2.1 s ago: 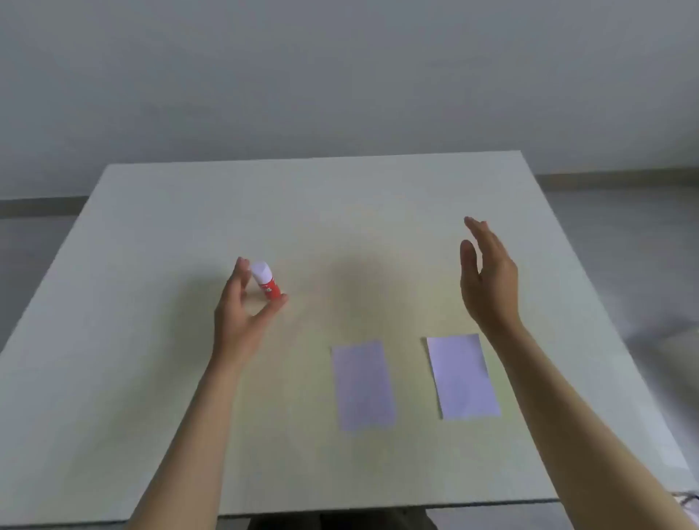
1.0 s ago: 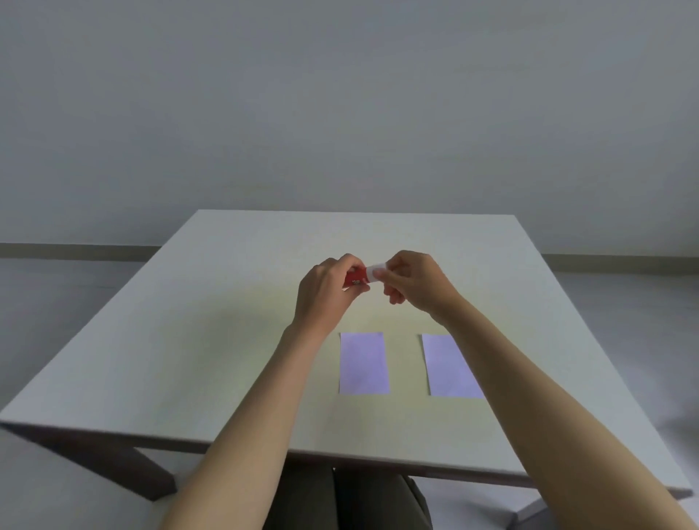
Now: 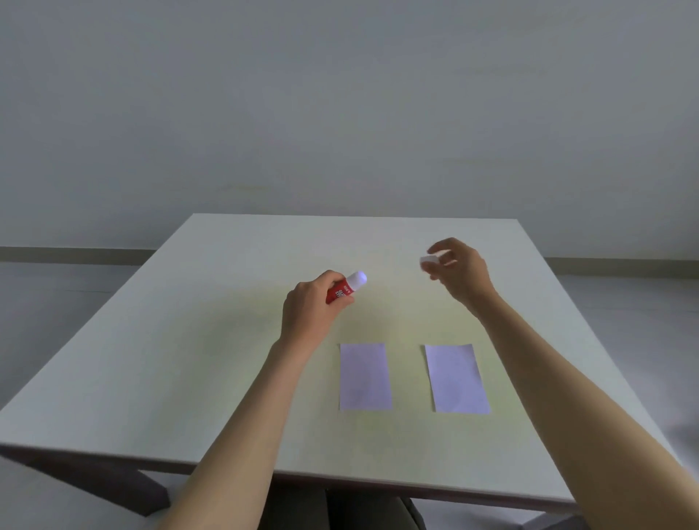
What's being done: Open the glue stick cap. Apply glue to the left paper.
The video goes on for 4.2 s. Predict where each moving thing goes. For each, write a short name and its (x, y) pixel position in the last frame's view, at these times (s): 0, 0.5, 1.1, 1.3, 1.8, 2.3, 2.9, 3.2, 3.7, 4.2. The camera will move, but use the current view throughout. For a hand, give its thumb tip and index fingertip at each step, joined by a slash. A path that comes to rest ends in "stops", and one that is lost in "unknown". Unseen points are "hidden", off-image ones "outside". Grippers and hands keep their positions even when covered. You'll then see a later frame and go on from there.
red and white glue stick: (343, 288) (334, 283) (353, 283) (351, 287) (350, 298) (365, 311) (379, 334) (373, 332) (369, 329) (386, 325)
white glue stick cap: (429, 261) (473, 303) stops
left hand: (351, 293)/(342, 285) (339, 290)/(337, 281) (349, 277)/(352, 276) (337, 270)/(346, 273) (340, 276)/(348, 279) (357, 295)/(372, 287) (352, 397)/(349, 338) stops
right hand: (422, 264)/(428, 258) (474, 307)/(471, 295) (354, 302)/(358, 280) (356, 300)/(357, 281) (360, 306)/(352, 323) (375, 312)/(359, 328) (375, 335)/(374, 341) (368, 335)/(374, 342) (365, 337)/(368, 343) (382, 332)/(384, 342)

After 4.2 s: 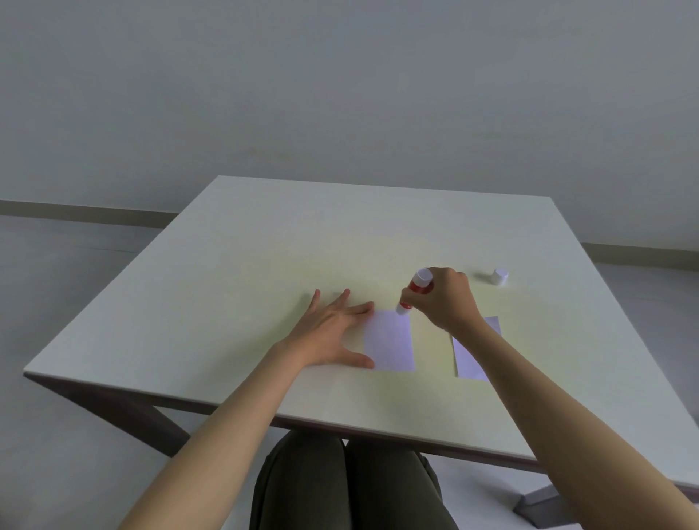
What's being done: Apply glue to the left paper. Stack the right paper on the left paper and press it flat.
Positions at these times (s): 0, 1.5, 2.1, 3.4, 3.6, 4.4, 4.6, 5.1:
red and white glue stick: (414, 291) (404, 312) (420, 305) (414, 289) (427, 277) (409, 279) (401, 289) (325, 245)
left hand: (374, 363)/(373, 305) (374, 362)/(372, 305) (374, 364)/(372, 309) (375, 364)/(374, 307) (374, 364)/(373, 312) (401, 289)/(403, 275) (400, 286)/(401, 282) (322, 241)/(325, 254)
right hand: (409, 297)/(411, 308) (399, 316)/(399, 328) (416, 306)/(416, 321) (408, 290)/(428, 295) (420, 272)/(427, 285) (416, 284)/(407, 284) (404, 292)/(391, 292) (490, 288)/(498, 281)

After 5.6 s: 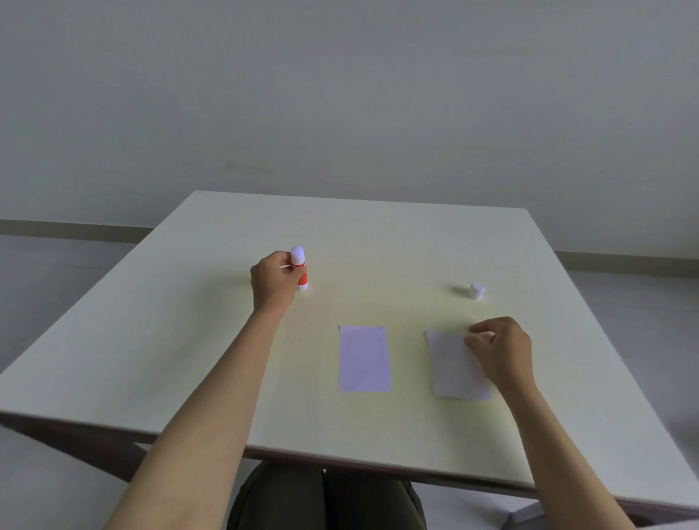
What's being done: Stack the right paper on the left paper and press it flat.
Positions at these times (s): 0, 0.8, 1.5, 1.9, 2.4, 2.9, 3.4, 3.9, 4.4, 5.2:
light purple paper sheet: (459, 365) (391, 312) (360, 330) (362, 347) (366, 354) stops
left hand: (300, 252)/(300, 281) (312, 265)/(312, 269) (336, 321)/(336, 324) (336, 342)/(337, 349) (338, 349)/(332, 355) (340, 355)/(334, 357) (350, 361)/(350, 338) (354, 376)/(349, 333) stops
right hand: (470, 340)/(472, 334) (422, 284)/(420, 285) (382, 328)/(384, 335) (383, 343)/(390, 350) (389, 349)/(393, 354) (395, 354)/(397, 356) (396, 355)/(391, 356) (403, 392)/(382, 380) (403, 373)/(385, 364) (406, 356)/(389, 344)

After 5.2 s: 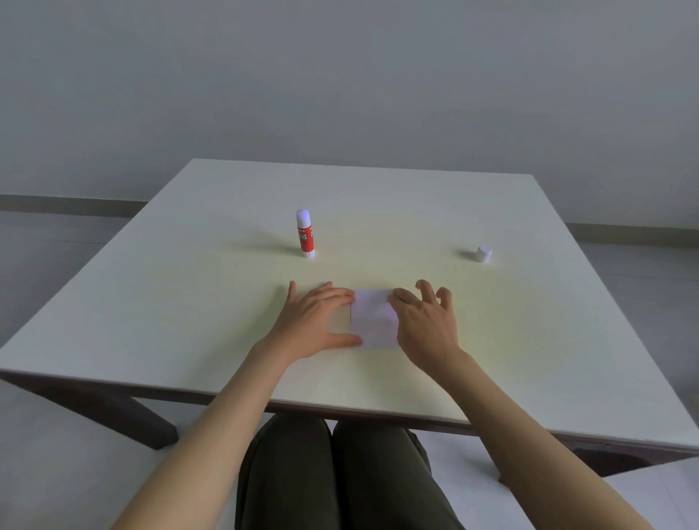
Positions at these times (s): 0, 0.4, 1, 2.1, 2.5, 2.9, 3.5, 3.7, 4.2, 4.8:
left hand: (362, 337)/(355, 294) (364, 342)/(355, 293) (362, 339)/(355, 293) (364, 339)/(356, 294) (363, 345)/(353, 297) (362, 344)/(354, 295) (363, 331)/(355, 293) (360, 331)/(354, 294) (360, 332)/(353, 295) (322, 263)/(318, 250)
right hand: (415, 315)/(398, 305) (414, 368)/(394, 374) (404, 316)/(379, 297) (393, 349)/(367, 349) (420, 353)/(387, 340) (415, 308)/(386, 285) (414, 344)/(395, 321) (418, 342)/(397, 321) (426, 315)/(404, 286) (487, 263)/(475, 250)

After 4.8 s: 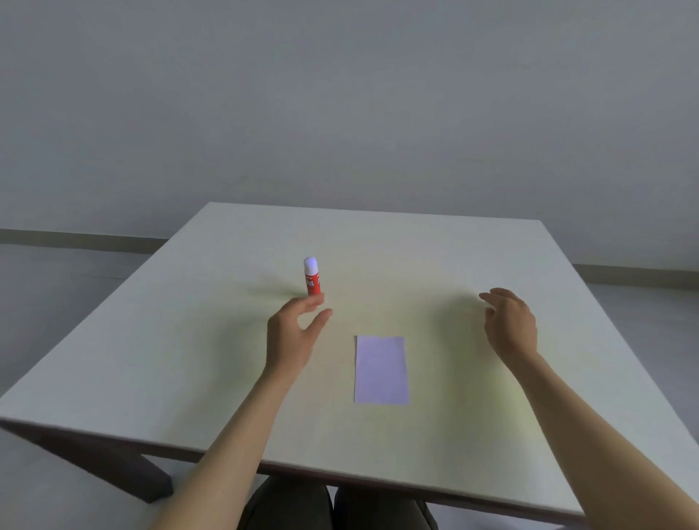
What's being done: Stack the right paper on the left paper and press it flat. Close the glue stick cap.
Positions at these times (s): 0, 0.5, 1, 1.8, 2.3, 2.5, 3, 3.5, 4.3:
red and white glue stick: (312, 280) (313, 279) (346, 259) (365, 272) (370, 277) (372, 284) (366, 285) (373, 290) (323, 291)
white glue stick cap: hidden hidden (437, 263) (406, 270) (393, 278) (393, 286) (389, 284) (394, 287) (320, 273)
left hand: (328, 311)/(324, 297) (322, 277)/(319, 292) (352, 262)/(346, 247) (373, 279)/(370, 245) (372, 284)/(379, 252) (372, 288)/(378, 260) (371, 287)/(376, 260) (379, 293)/(383, 265) (333, 293)/(323, 294)
right hand: (497, 311)/(484, 298) (502, 308)/(484, 296) (435, 272)/(442, 260) (408, 279)/(413, 265) (402, 280)/(398, 266) (399, 268)/(405, 297) (379, 284)/(390, 269) (398, 261)/(407, 302) (428, 301)/(428, 318)

